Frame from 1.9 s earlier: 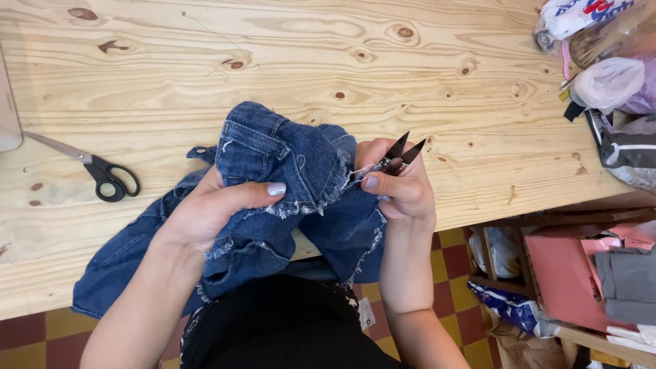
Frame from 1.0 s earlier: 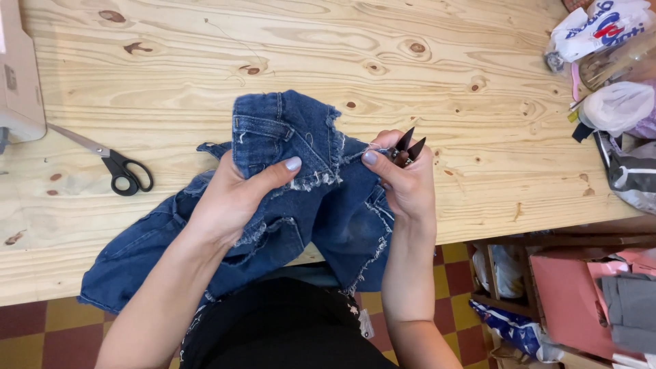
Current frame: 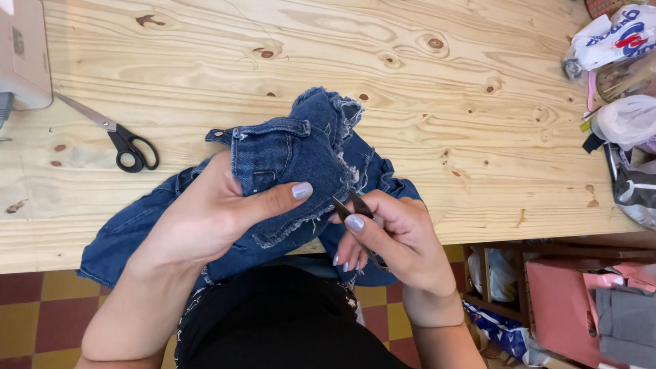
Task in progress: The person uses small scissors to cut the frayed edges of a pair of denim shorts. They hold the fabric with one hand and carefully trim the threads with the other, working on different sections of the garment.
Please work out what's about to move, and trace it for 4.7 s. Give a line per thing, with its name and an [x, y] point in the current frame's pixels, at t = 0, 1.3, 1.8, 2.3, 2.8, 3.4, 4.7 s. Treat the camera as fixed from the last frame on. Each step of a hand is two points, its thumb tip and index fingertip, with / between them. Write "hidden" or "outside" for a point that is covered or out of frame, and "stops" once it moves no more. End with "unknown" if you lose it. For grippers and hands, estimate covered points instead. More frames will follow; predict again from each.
frayed blue denim shorts: [287, 176] [282, 187] [285, 187] [283, 188] [283, 190] [283, 194] [283, 199]
small metal thread snips: [361, 223] [352, 222] [348, 219] [348, 221] [420, 195] [366, 228] [366, 231]
left hand: [309, 189]/[322, 175] [319, 199]/[320, 184] [323, 190]/[318, 183] [322, 193]/[320, 180] [320, 197]/[322, 181] [322, 202]/[325, 186] [324, 207]/[325, 194]
right hand: [350, 221]/[335, 222] [341, 220]/[335, 220] [343, 217]/[335, 222] [341, 221]/[329, 221] [429, 187]/[405, 191] [357, 228]/[337, 229] [358, 230]/[334, 230]

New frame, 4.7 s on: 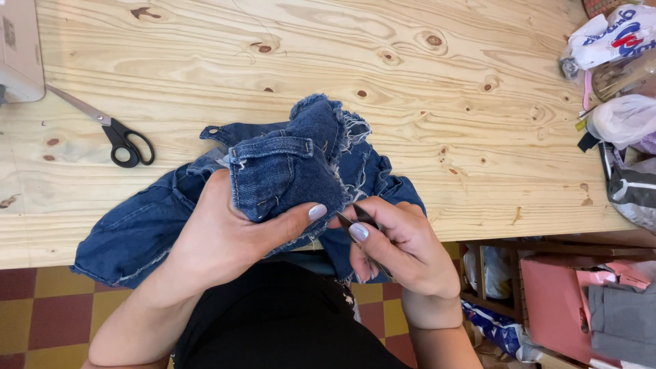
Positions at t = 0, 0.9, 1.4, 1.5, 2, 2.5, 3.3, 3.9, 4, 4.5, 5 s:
frayed blue denim shorts: [282, 195] [297, 190] [349, 179] [351, 181] [356, 182] [322, 212] [322, 282] [375, 259] [394, 255] [453, 271] [459, 290]
small metal thread snips: [365, 228] [347, 227] [333, 216] [335, 218] [346, 219] [361, 216] [365, 251] [452, 220] [477, 221] [515, 232] [516, 235]
left hand: [323, 203]/[324, 190] [317, 208]/[301, 169] [296, 201]/[273, 165] [296, 202]/[276, 175] [306, 212]/[285, 184] [338, 223]/[330, 218] [342, 299]/[335, 274] [407, 246]/[389, 232] [423, 244]/[409, 228] [497, 221]/[491, 235] [504, 229]/[496, 235]
right hand: [357, 226]/[333, 227] [344, 230]/[331, 223] [335, 222]/[320, 224] [337, 223]/[320, 225] [346, 225]/[337, 236] [362, 223]/[355, 230] [336, 259]/[345, 257] [444, 217]/[440, 224] [476, 215]/[458, 223] [514, 228]/[488, 237] [516, 232]/[491, 242]

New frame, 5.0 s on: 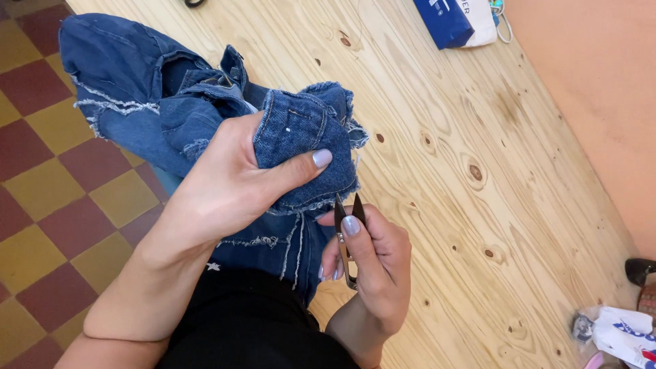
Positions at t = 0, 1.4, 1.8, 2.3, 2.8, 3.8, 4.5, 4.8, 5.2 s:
frayed blue denim shorts: [205, 133] [203, 140] [207, 140] [209, 139] [215, 140] [207, 132] [193, 131] [190, 130] [187, 129]
small metal thread snips: [350, 234] [350, 220] [350, 225] [348, 217] [350, 198] [343, 206] [335, 220] stops
left hand: [329, 153]/[316, 161] [330, 147]/[333, 144] [332, 149]/[333, 149] [332, 148]/[330, 155] [330, 145]/[335, 141] [323, 153]/[299, 163] [340, 134]/[262, 132] [342, 136]/[271, 138] [341, 135]/[270, 140]
right hand: [351, 220]/[321, 222] [349, 212]/[327, 209] [349, 214]/[324, 214] [348, 208]/[324, 208] [347, 203]/[339, 213] [343, 195]/[321, 192] [333, 205]/[309, 203] stops

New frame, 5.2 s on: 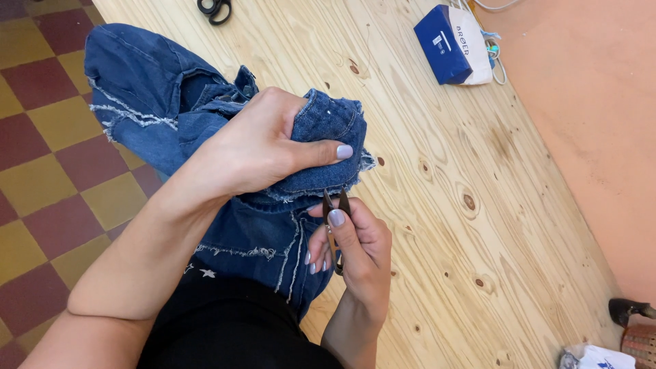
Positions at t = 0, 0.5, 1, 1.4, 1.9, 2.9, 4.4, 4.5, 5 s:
frayed blue denim shorts: [210, 129] [205, 130] [203, 132] [201, 134] [203, 139] [210, 126] [214, 150] [214, 149] [222, 156]
small metal thread snips: [336, 225] [334, 228] [336, 226] [335, 228] [335, 225] [370, 200] [334, 223] [335, 223] [338, 216]
left hand: [352, 148]/[287, 147] [350, 151]/[280, 140] [349, 151]/[283, 145] [348, 154]/[280, 143] [350, 152]/[279, 142] [336, 198]/[293, 151] [347, 195]/[334, 186] [347, 199]/[333, 191] [362, 214]/[340, 207]
right hand: [335, 212]/[314, 211] [332, 213]/[311, 211] [335, 212]/[312, 211] [334, 214]/[311, 213] [334, 208]/[312, 208] [343, 182]/[354, 184] [327, 205]/[307, 219] [328, 203]/[308, 219] [332, 207]/[309, 216]

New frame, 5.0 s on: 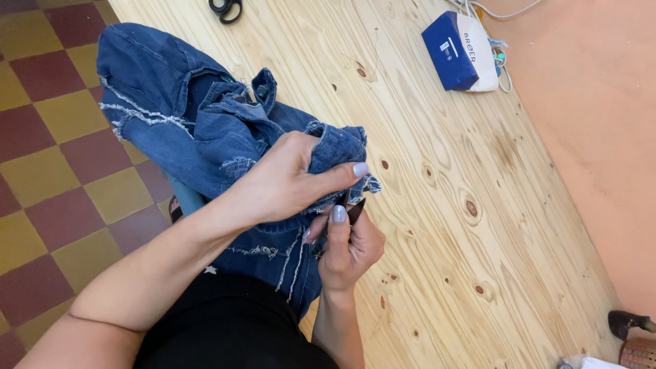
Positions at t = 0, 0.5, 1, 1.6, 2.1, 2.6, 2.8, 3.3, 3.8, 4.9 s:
frayed blue denim shorts: [231, 154] [230, 162] [244, 188] [232, 109] [229, 104] [227, 105] [225, 103] [225, 103] [224, 104] [224, 113]
small metal thread snips: [343, 217] [424, 216] [392, 213] [335, 213] [337, 217] [334, 214] [335, 212] [334, 213] [334, 213] [402, 207]
left hand: [367, 216]/[345, 208] [360, 239]/[331, 231] [312, 189]/[276, 180] [329, 169]/[318, 179] [330, 169]/[298, 165] [330, 168]/[303, 173] [329, 167]/[282, 161] [327, 166]/[268, 143] [325, 168]/[265, 139] [324, 172]/[295, 174]
right hand: [337, 208]/[314, 217] [442, 203]/[414, 197] [358, 181]/[372, 183] [323, 199]/[313, 211] [325, 199]/[313, 210] [324, 198]/[313, 208] [321, 197]/[312, 207] [322, 197]/[312, 205] [321, 197]/[311, 207] [411, 187]/[397, 186]

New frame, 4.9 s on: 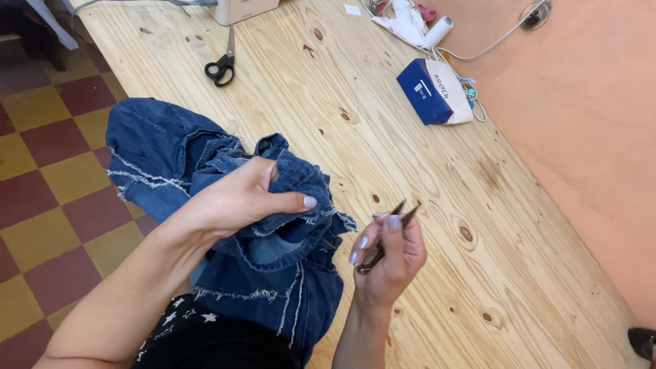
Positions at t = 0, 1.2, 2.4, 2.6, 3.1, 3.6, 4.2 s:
frayed blue denim shorts: [220, 169] [231, 226] [231, 226] [230, 227] [228, 230] [234, 239] [232, 222]
small metal thread snips: [387, 238] [318, 252] [315, 248] [315, 247] [312, 233] [363, 228] [362, 220]
left hand: [313, 212]/[287, 217] [307, 205]/[289, 205] [303, 204]/[289, 202] [303, 205]/[289, 201] [299, 200]/[290, 198] [310, 214]/[306, 211] [286, 222]/[278, 216]
right hand: [393, 219]/[381, 219] [309, 228]/[299, 234] [308, 227]/[298, 232] [308, 226]/[299, 232] [300, 223]/[295, 228] [381, 205]/[370, 208] [341, 203]/[342, 204]

